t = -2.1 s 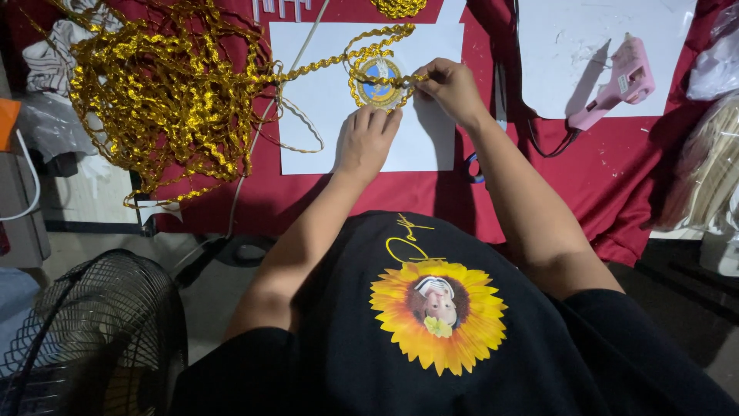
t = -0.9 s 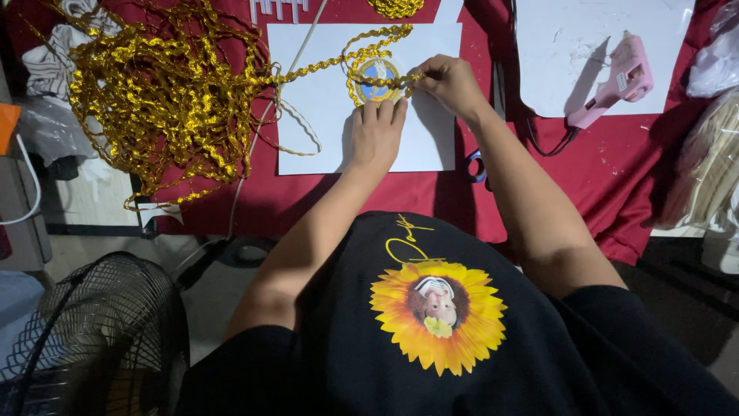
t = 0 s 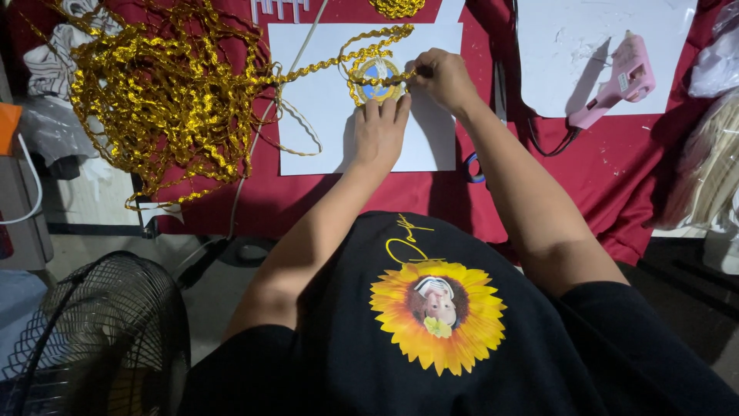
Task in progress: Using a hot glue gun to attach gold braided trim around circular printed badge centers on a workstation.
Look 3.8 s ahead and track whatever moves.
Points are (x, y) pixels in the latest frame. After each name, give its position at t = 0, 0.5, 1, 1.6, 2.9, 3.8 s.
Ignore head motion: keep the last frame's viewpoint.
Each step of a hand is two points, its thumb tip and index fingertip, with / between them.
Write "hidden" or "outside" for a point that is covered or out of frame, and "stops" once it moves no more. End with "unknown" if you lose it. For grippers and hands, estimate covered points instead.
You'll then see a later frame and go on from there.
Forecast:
left hand: (394, 123)/(405, 95) (396, 120)/(406, 94) (396, 121)/(405, 94) (397, 121)/(405, 94) (386, 130)/(382, 123) (387, 137)/(385, 132)
right hand: (414, 78)/(414, 69) (416, 77)/(408, 70) (409, 76)/(407, 69) (414, 72)/(420, 61) (426, 117)/(407, 96) (411, 126)/(402, 111)

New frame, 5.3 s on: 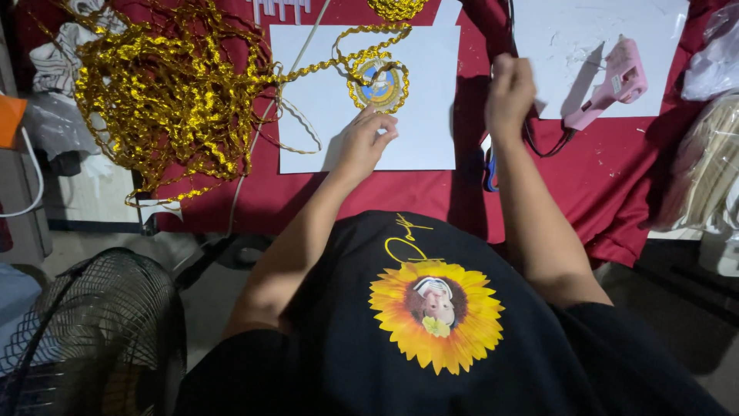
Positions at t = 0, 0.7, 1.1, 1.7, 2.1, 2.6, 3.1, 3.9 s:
right hand: (497, 61)/(492, 67) (409, 122)/(399, 99) (455, 84)/(457, 87) (405, 121)/(400, 99) (430, 95)/(437, 91) (405, 127)/(396, 106) (414, 117)/(414, 103) (438, 92)/(435, 85)

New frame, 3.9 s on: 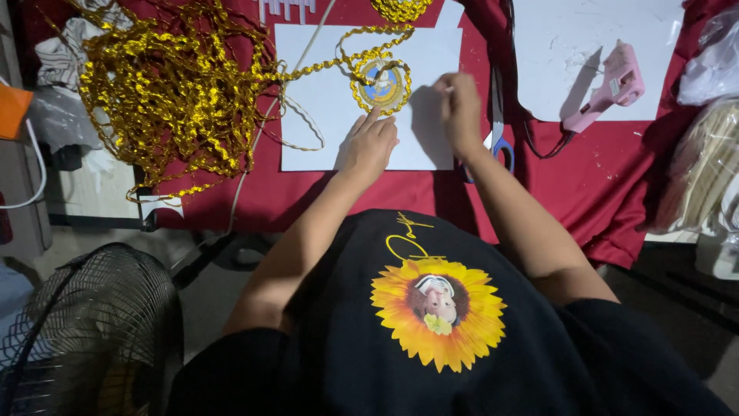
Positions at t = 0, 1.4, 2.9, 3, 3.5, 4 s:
left hand: (397, 141)/(391, 131) (390, 143)/(387, 134) (419, 136)/(429, 120) (415, 136)/(425, 121) (359, 115)/(341, 98) (356, 90)/(354, 89)
right hand: (440, 93)/(437, 86) (402, 119)/(400, 105) (454, 99)/(447, 115) (450, 98)/(446, 121) (405, 71)/(407, 49) (406, 76)/(406, 80)

